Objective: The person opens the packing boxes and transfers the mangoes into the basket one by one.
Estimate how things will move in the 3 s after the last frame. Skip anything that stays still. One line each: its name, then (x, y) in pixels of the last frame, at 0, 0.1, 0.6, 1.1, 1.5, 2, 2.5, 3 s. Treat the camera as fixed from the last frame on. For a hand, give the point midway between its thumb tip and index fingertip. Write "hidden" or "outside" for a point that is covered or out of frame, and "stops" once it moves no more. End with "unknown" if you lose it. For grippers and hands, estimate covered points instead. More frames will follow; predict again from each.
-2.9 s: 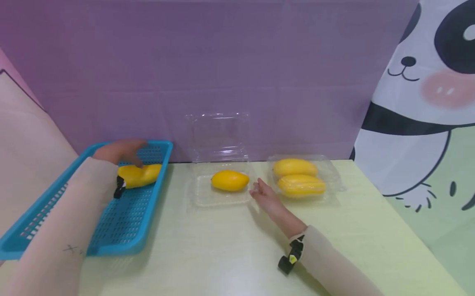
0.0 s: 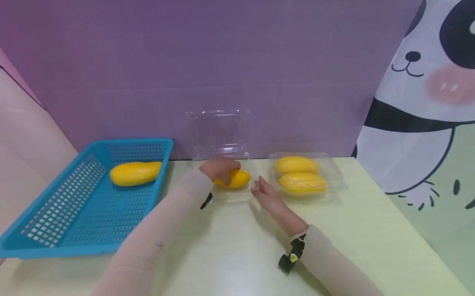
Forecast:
small orange-yellow mango: (232, 178) (232, 179) (231, 178) (231, 178) (231, 179) (230, 178) (225, 170) (219, 166)
left hand: (235, 179) (235, 179) (236, 179) (237, 180) (238, 180) (237, 179) (231, 174) (222, 170)

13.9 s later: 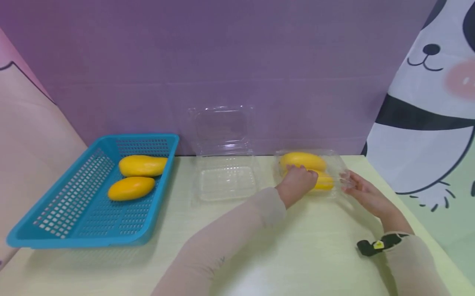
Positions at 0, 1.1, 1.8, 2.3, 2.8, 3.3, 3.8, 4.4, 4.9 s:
left hand: (309, 176) (308, 186) (338, 186) (342, 185) (344, 185) (339, 185) (314, 182) (292, 178) (293, 160)

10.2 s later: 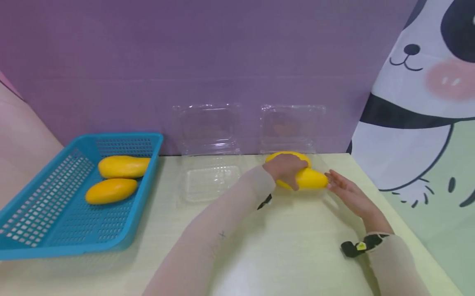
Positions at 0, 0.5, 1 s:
long yellow mango: (301, 178) (299, 171) (279, 162)
left hand: (303, 179) (299, 171) (276, 164)

